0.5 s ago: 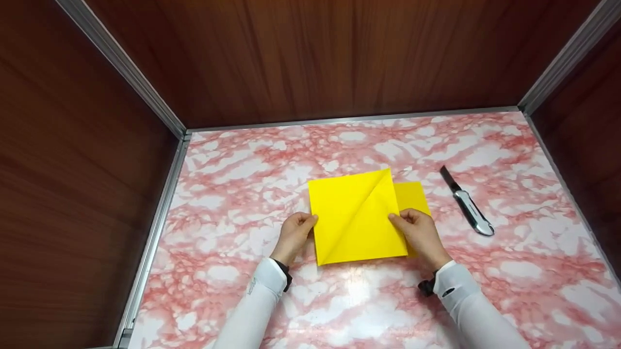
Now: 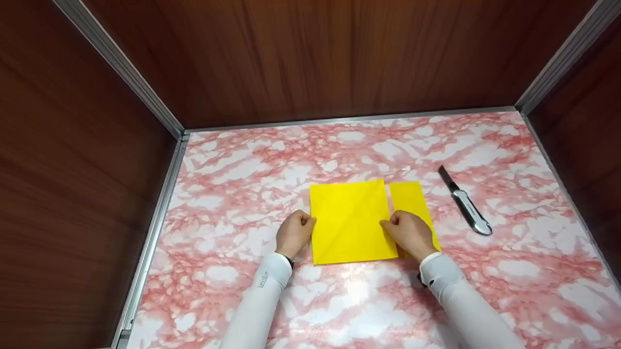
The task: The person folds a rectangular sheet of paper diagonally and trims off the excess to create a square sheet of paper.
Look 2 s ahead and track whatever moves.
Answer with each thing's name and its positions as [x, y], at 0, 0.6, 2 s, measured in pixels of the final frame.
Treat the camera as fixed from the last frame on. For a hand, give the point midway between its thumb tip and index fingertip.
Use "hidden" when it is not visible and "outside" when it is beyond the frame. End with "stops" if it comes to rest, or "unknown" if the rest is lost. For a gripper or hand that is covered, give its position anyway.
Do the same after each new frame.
left hand: [318, 217] [319, 219] [349, 236]
right hand: [391, 222] [389, 223] [364, 216]

